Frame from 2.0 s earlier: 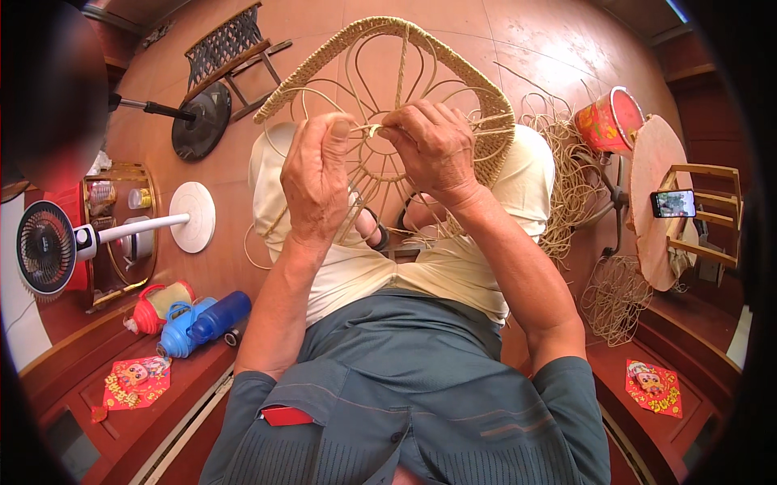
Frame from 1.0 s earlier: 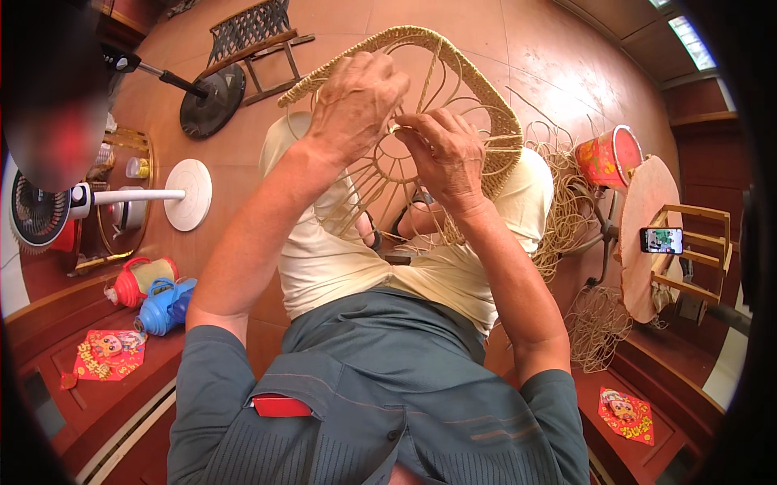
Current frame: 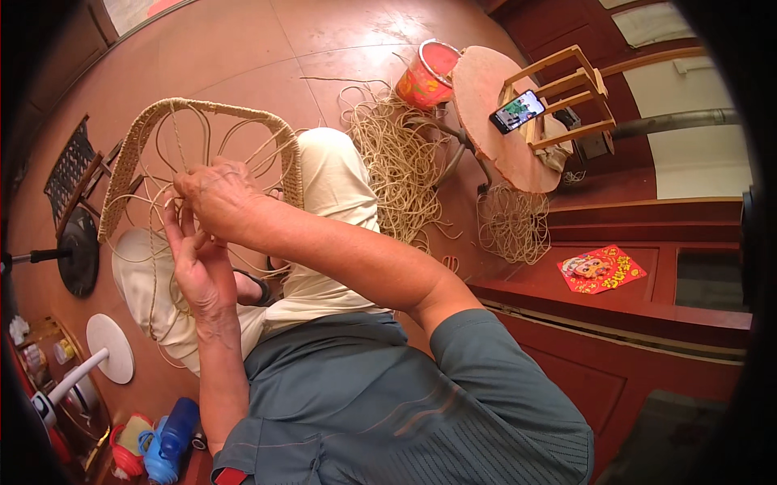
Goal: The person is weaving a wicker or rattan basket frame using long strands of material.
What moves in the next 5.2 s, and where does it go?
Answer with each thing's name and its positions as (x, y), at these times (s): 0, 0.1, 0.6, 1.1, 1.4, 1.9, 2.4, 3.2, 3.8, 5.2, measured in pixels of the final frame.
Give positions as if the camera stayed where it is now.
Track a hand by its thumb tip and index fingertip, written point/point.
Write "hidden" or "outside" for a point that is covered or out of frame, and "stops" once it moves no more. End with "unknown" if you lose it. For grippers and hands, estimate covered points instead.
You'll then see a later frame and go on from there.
long tan weaving strand: (176, 196) (175, 197) (173, 202) (178, 206) (175, 204) (174, 198) (170, 195) (176, 212) (188, 227) (143, 341)
left hand: (196, 228)/(172, 193) (192, 225)/(173, 190) (182, 216)/(172, 186) (190, 209)/(177, 192) (196, 206)/(179, 190) (204, 214)/(179, 195) (196, 203)/(177, 191) (183, 212)/(173, 199) (183, 236)/(184, 225) (181, 454)/(172, 444)
right hand: (192, 218)/(186, 197) (189, 220)/(181, 197) (188, 216)/(181, 195) (186, 205)/(185, 193) (185, 202)/(188, 196) (190, 202)/(190, 194) (194, 209)/(191, 197) (182, 201)/(186, 195) (186, 206)/(188, 201) (185, 212)/(174, 201)

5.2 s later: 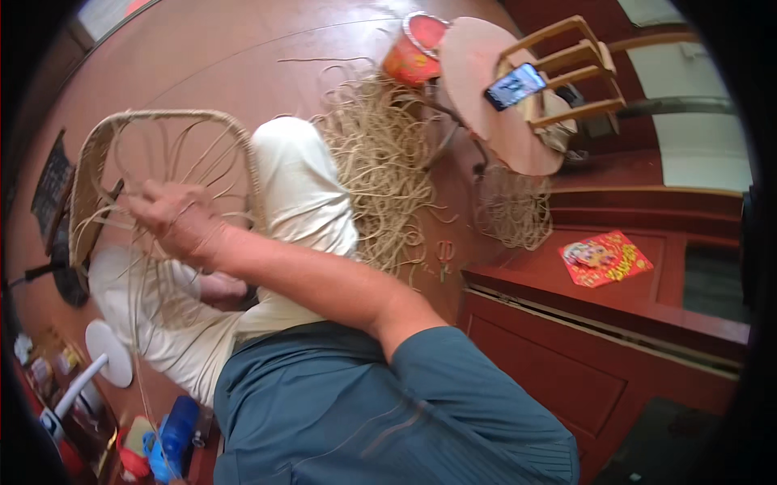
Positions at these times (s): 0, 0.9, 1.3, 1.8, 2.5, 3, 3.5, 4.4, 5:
partly woven wire basket frame: (168, 200) (163, 204) (166, 202) (172, 200) (170, 199) (177, 203) (179, 196) (182, 190) (152, 226)
long tan weaving strand: (136, 339) (148, 250) (133, 263) (133, 277) (127, 294) (143, 230) (144, 224) (145, 188) (133, 177)
left hand: (181, 444)/(172, 435) (165, 282)/(154, 273) (138, 333)/(137, 330) (122, 379)/(119, 374) (110, 372)/(109, 371) (141, 263)/(132, 232) (133, 228)/(128, 230) (118, 177)/(103, 183) (104, 123)/(92, 124)
right hand: (159, 215)/(146, 206) (159, 200)/(167, 194) (161, 198)/(167, 191) (162, 203)/(167, 193) (156, 205)/(162, 196) (152, 223)/(158, 217) (154, 234)/(160, 220) (172, 220)/(179, 216) (172, 222)/(176, 213)

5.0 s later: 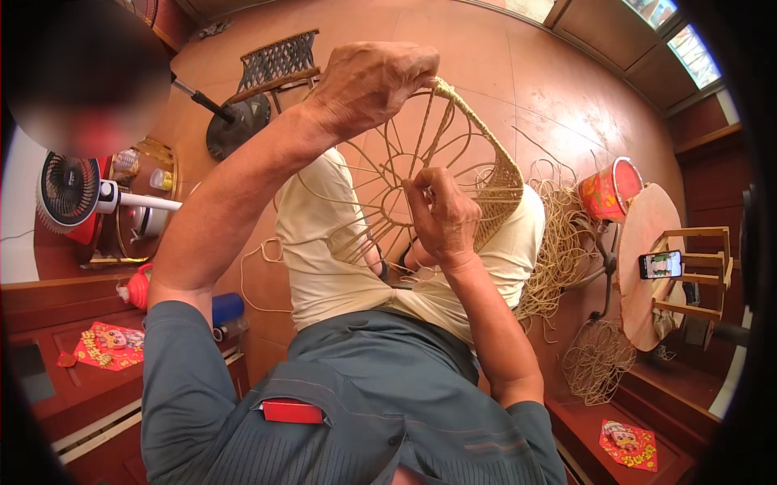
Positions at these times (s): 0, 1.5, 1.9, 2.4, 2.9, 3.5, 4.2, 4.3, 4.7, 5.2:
partly woven wire basket frame: (407, 176) (407, 190) (408, 188) (411, 186) (411, 187) (435, 163) (459, 183) stops
long tan weaving strand: (420, 133) (417, 141) (415, 145) (434, 161) (443, 160) (408, 162) (396, 149) (393, 149) (389, 148) (395, 139)
left hand: (438, 81)/(424, 71) (426, 87)/(413, 79) (413, 120)/(402, 111) (421, 135)/(410, 137) (428, 134)/(417, 136) (386, 174)/(410, 145) (355, 158)/(392, 134) (352, 154)/(389, 132) (356, 157)/(385, 136) (370, 156)/(383, 128)
right hand: (409, 185)/(421, 183) (457, 103)/(461, 96) (419, 139)/(439, 132) (432, 178)/(452, 158) (438, 188)/(452, 165) (421, 178)/(435, 171) (409, 169)/(430, 172) (409, 168)/(430, 170) (408, 167)/(430, 169) (413, 162)/(428, 159)

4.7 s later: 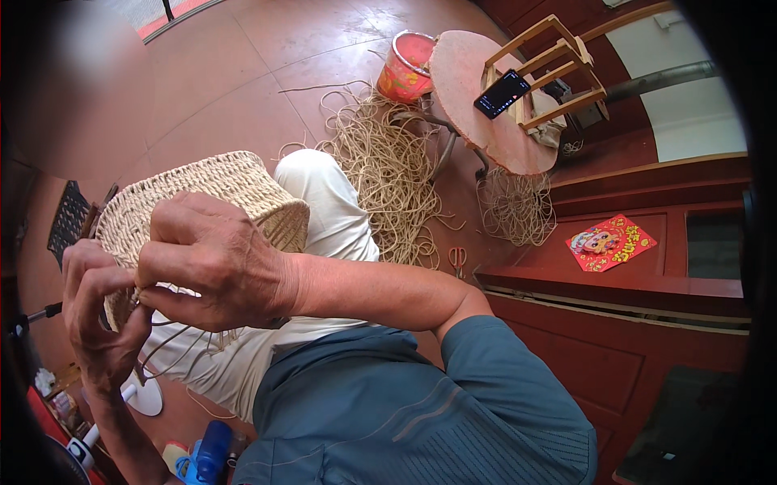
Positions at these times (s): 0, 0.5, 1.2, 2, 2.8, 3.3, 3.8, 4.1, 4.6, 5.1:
partly woven wire basket frame: (204, 242) (206, 244) (168, 262) (153, 276) (161, 274) (161, 277) (161, 265) (178, 244) (192, 242) (200, 241)
long tan weaving strand: (134, 285) (128, 278) (149, 269) (156, 252) (152, 255) (162, 259) (165, 237) (165, 201) (144, 196) (137, 206)
left hand: (134, 301)/(125, 278) (131, 304)/(122, 270) (138, 258)/(133, 248) (142, 267)/(137, 255) (143, 254)/(135, 233) (148, 273)/(145, 254) (157, 309)/(142, 274) (165, 220)/(158, 195) (151, 190)/(155, 174) (149, 200)/(151, 179)
right hand: (153, 288)/(162, 278) (151, 283)/(151, 276) (167, 272)/(161, 265) (171, 267)/(169, 239) (173, 275)/(172, 242) (174, 275)/(171, 245) (146, 210)/(146, 192) (150, 171)/(156, 160) (142, 189)/(147, 175) (138, 197)/(146, 183)

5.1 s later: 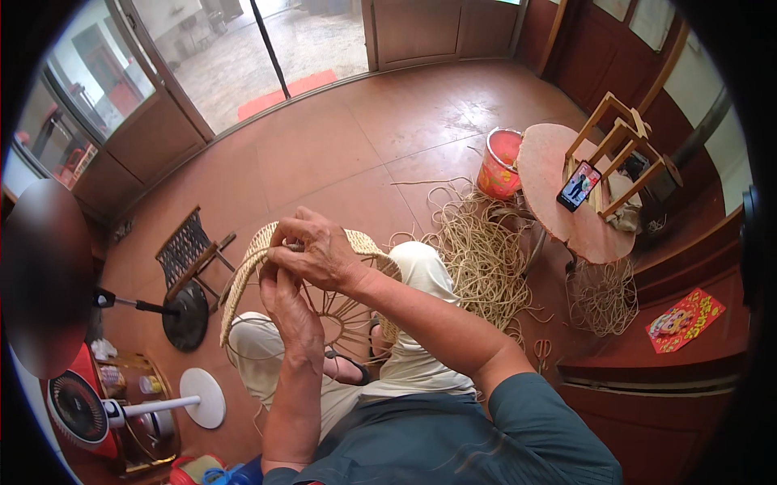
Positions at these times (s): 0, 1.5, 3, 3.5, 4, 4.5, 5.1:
long tan weaving strand: (270, 257) (265, 258) (268, 261) (267, 251) (278, 238) (308, 249) (312, 294)
left hand: (281, 256)/(282, 241) (264, 261)/(277, 243) (296, 284)/(273, 262) (276, 261)/(273, 265) (277, 251)/(276, 247) (306, 266)/(304, 252) (300, 300)/(297, 282)
right hand: (274, 251)/(281, 243) (270, 253)/(279, 246) (271, 254)/(281, 245) (269, 242)/(277, 232) (271, 224)/(279, 218) (300, 215)/(301, 210) (335, 314)/(326, 303)

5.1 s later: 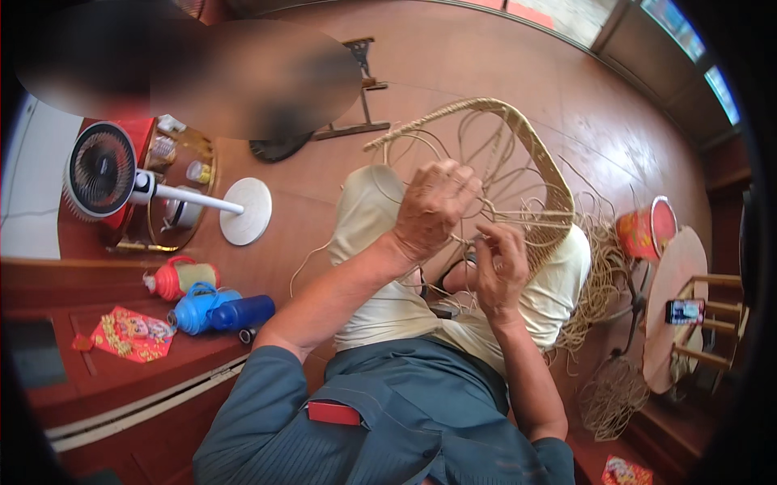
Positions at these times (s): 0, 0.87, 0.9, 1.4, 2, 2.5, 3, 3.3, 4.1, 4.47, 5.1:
long tan weaving strand: (483, 206) (456, 192) (458, 190) (445, 189) (455, 291) (468, 257) (443, 258) (399, 258) (362, 261) (421, 220) (401, 225)
left hand: (468, 202)/(480, 184) (451, 189)/(460, 181) (453, 188)/(461, 180) (448, 181)/(456, 173) (473, 232)/(474, 231) (461, 282)/(468, 280) (417, 317)/(425, 312) (338, 315)/(339, 315) (277, 283)/(268, 278) (391, 241)/(394, 223) (352, 256)/(347, 265)
right hand: (485, 241)/(488, 224) (434, 211)/(446, 185) (435, 210)/(446, 184) (437, 198)/(436, 194) (443, 339)/(439, 344) (510, 256)/(514, 225) (472, 211)/(474, 200) (471, 209)/(473, 202) (471, 209)/(471, 203) (463, 208)/(463, 201) (461, 203)/(463, 199)

